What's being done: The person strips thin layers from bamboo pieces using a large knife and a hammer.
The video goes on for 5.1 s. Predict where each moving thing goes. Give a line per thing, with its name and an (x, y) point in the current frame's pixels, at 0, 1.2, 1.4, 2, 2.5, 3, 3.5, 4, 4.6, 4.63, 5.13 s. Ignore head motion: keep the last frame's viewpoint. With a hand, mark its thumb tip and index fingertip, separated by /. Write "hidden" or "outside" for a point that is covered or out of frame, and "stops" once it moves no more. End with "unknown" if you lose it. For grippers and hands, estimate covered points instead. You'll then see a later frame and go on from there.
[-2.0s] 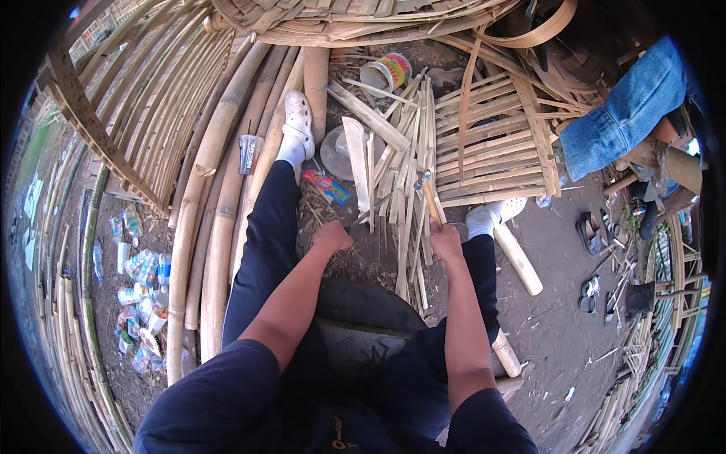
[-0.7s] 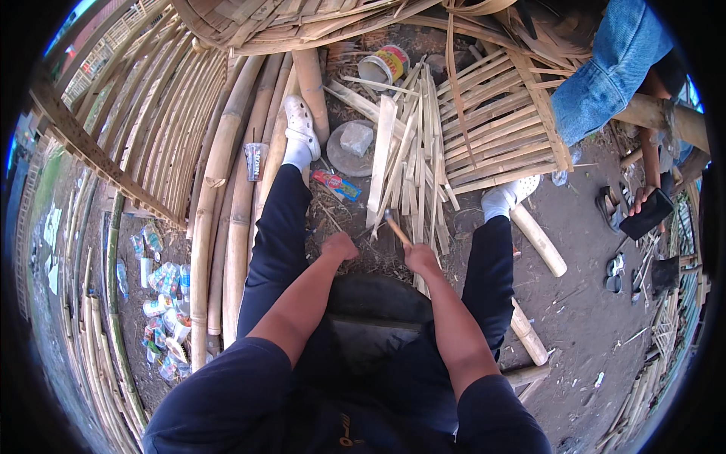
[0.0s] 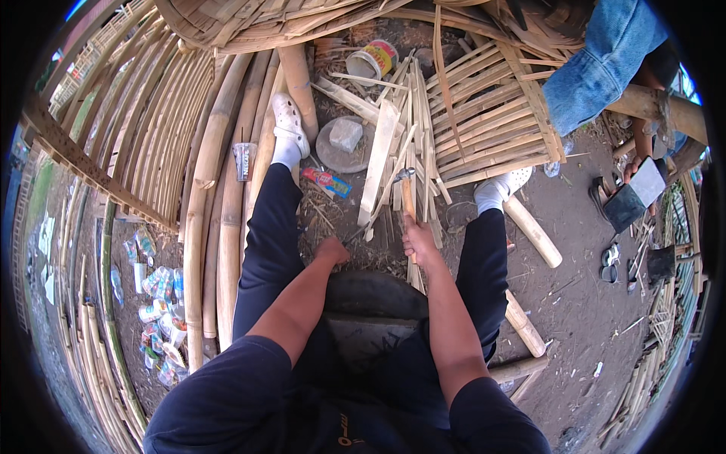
wooden-handled hammer: (408, 202) (420, 171) (422, 173) (423, 167) (424, 167) (426, 165) (414, 160) (395, 160) (393, 166) (394, 166) (419, 185)
large black-handled knife: (356, 235) (351, 235) (349, 234) (344, 237) (346, 237) (343, 237) (341, 237) (346, 239) (340, 239) (339, 239) (310, 200)
wide bamboo piece: (379, 159) (395, 171) (396, 171) (397, 169) (396, 169) (399, 170) (393, 163) (373, 169) (373, 177) (376, 176) (400, 189)
thin bamboo strip: (392, 177) (411, 180) (416, 180) (411, 180) (417, 177) (417, 178) (409, 173) (391, 177) (394, 180) (396, 178) (415, 196)
left hand: (344, 254)/(337, 249) (342, 254)/(324, 248) (334, 254)/(321, 248) (326, 253)/(320, 254) (330, 253)/(324, 257) (326, 254)/(320, 258) (328, 256)/(320, 258) (336, 261)/(321, 261) (316, 265)/(293, 263) (312, 266)/(288, 263) (284, 250)/(264, 255)
right hand: (407, 212)/(408, 230) (401, 192)/(400, 194) (402, 193)/(403, 196) (404, 189)/(405, 190) (409, 191)/(408, 190) (411, 191)/(411, 191) (404, 192)/(406, 188) (390, 198)/(395, 192) (389, 203)/(393, 197) (391, 202)/(395, 196) (407, 209)/(407, 203)

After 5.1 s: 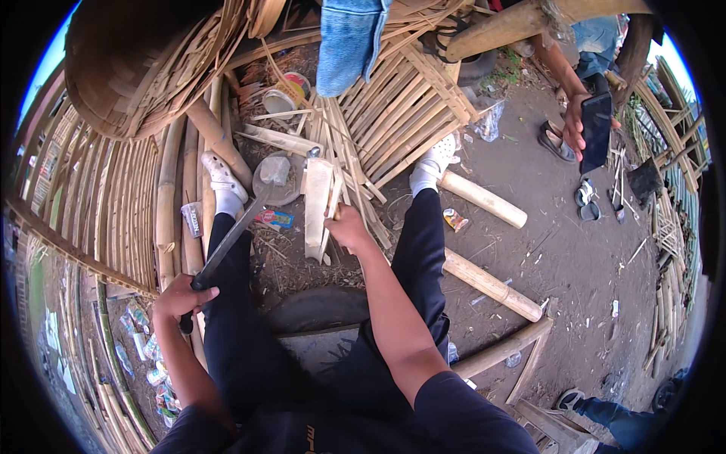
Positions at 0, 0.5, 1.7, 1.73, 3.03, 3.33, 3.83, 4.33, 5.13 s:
wooden-handled hammer: (334, 195) (317, 219) (381, 174) (387, 173) (466, 116) (472, 149) (345, 177) (299, 190) (293, 139)
large black-handled knife: (231, 238) (231, 175) (185, 205) (182, 206) (209, 216) (203, 216) (204, 215) (205, 215) (194, 224)
wide bamboo piece: (316, 204) (301, 227) (266, 247) (267, 247) (270, 256) (263, 257) (266, 256) (265, 256) (266, 227)
thin bamboo strip: (332, 207) (321, 230) (353, 227) (354, 227) (380, 178) (342, 136) hidden hidden hidden
left hand: (221, 286)/(208, 293) (275, 214)/(267, 224) (236, 224)/(233, 237) (233, 225)/(230, 238) (258, 243)/(250, 250) (253, 245)/(245, 255) (256, 243)/(249, 252) (255, 242)/(249, 252) (225, 239)/(239, 243)
right hand: (328, 221)/(329, 215) (315, 247)/(315, 239) (370, 203)/(372, 211) (375, 200)/(377, 209) (435, 150)/(428, 160) (416, 146)/(420, 147) (330, 200)/(333, 215) (272, 253)/(294, 238) (275, 188)/(284, 186)

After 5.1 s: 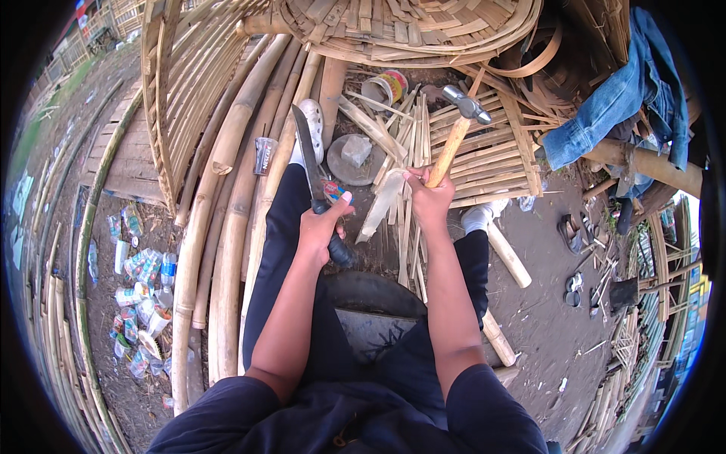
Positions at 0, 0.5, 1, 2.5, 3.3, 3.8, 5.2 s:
wooden-handled hammer: (449, 150) (450, 139) (445, 155) (444, 163) (448, 173) stops
large black-handled knife: (311, 165) (315, 165) (328, 170) (396, 199) (397, 201) (401, 193) (397, 191)
wide bamboo piece: (382, 204) (382, 179) (387, 187) (394, 190) (401, 193) stops
left hand: (348, 196)/(347, 205) (348, 201)/(345, 212) (350, 217)/(350, 220) (389, 264)/(390, 254) (379, 260)/(380, 253) (381, 259)/(381, 248) (364, 242)/(356, 255)
right hand: (407, 175)/(422, 180) (415, 160)/(426, 167) (422, 175)/(429, 186) (416, 186)/(424, 197) (411, 192)/(421, 200) (407, 186)/(416, 194) (406, 185)/(417, 192)

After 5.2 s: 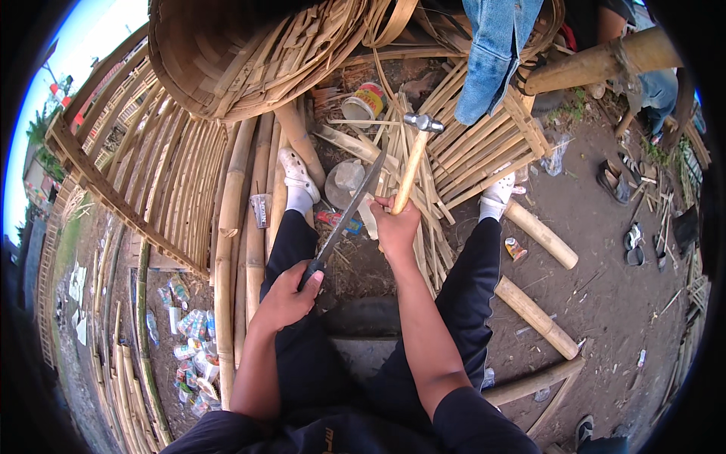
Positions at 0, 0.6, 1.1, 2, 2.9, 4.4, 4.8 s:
wooden-handled hammer: (411, 170) (449, 159) (413, 176) (433, 70) (406, 188) (421, 185) (430, 240)
large black-handled knife: (347, 216) (329, 193) (350, 198) (340, 200) (328, 205) (355, 221) (336, 216)
wide bamboo piece: (370, 216) (356, 205) (364, 210) (352, 212) (339, 207) (359, 210) (348, 202)
left hand: (321, 275)/(321, 288) (312, 236)/(301, 258) (325, 239)/(311, 263) (322, 242)/(306, 258) (321, 245)/(309, 261) (344, 276)/(333, 273) (318, 261)/(312, 262)
right hand: (371, 202)/(385, 205) (425, 181)/(425, 198) (422, 201)/(432, 215) (436, 128)/(449, 151) (413, 209)/(425, 217) (417, 212)/(429, 219) (436, 254)/(447, 265)

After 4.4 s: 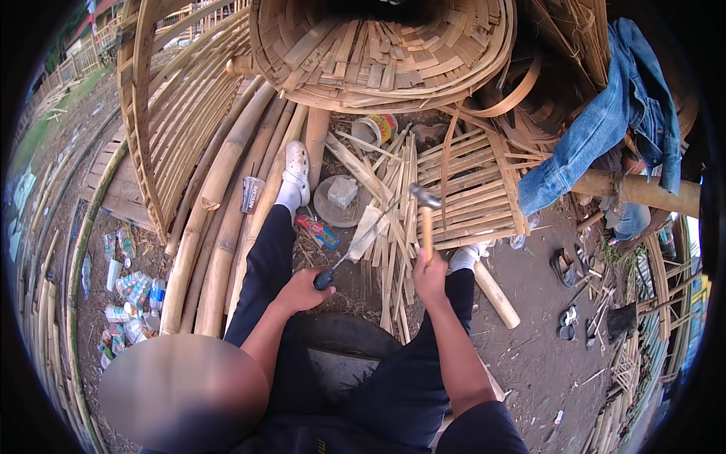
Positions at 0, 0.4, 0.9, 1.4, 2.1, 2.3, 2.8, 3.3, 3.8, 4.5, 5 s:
wooden-handled hammer: (427, 229) (406, 276) (430, 261) (409, 259) (504, 208) (394, 253) (443, 221) (400, 271) (476, 180) (406, 238) (399, 240)
large black-handled knife: (358, 242) (342, 231) (363, 259) (346, 235) (351, 235) (347, 236) (355, 238) (354, 232) (346, 233) (343, 238) (348, 246)
wide bamboo piece: (366, 233) (358, 222) (386, 252) (362, 224) (363, 227) (358, 222) (368, 223) (364, 211) (356, 215) (354, 214) (366, 217)
left hand: (334, 290)/(321, 284) (312, 269)/(304, 267) (321, 272)/(314, 266) (317, 269)/(300, 266) (308, 269)/(300, 267) (311, 269)/(302, 266) (321, 269)/(311, 267) (332, 269)/(321, 265) (318, 266)/(308, 263) (316, 267)/(307, 264) (325, 274)/(316, 269)
right hand: (417, 252)/(421, 259) (410, 290)/(415, 302) (426, 282)/(427, 299) (408, 282)/(413, 294) (474, 231)/(462, 247) (396, 272)/(402, 283) (444, 245)/(444, 263) (400, 283)/(407, 292) (468, 209)/(464, 226) (409, 254)/(414, 268) (405, 253)/(407, 265)

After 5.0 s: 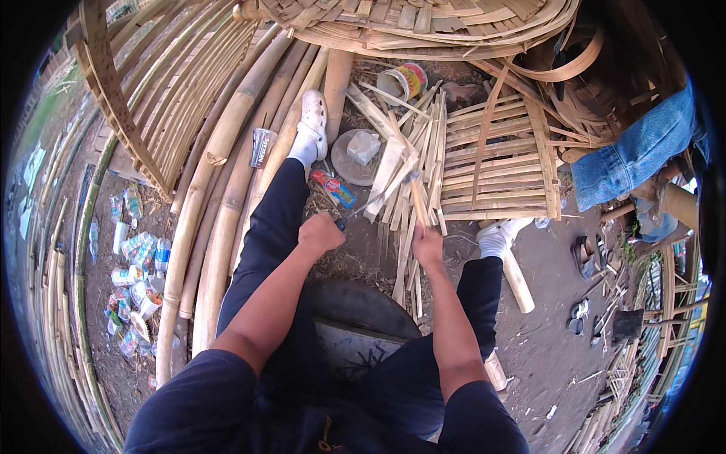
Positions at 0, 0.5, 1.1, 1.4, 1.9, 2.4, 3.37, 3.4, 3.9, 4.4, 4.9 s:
wooden-handled hammer: (420, 204) (478, 153) (424, 218) (497, 134) (412, 226) (428, 226) (431, 227) (431, 228) (426, 227) (427, 236) (408, 249)
large black-handled knife: (363, 208) (365, 209) (359, 211) (364, 214) (360, 218) (371, 218) (374, 221) (374, 220) (368, 218) stops
wide bamboo piece: (385, 177) (383, 180) (371, 175) (381, 179) (375, 184) (381, 186) (398, 185) (398, 185) (391, 183) stops
right hand: (425, 219)/(426, 232) (477, 182)/(476, 203) (424, 231)/(426, 245) (489, 167)/(485, 186) (411, 238)/(412, 252) (427, 242)/(421, 262) (432, 242)/(425, 262) (431, 243)/(425, 263) (426, 245)/(421, 265) (428, 251)/(426, 272) (413, 260)/(416, 272)

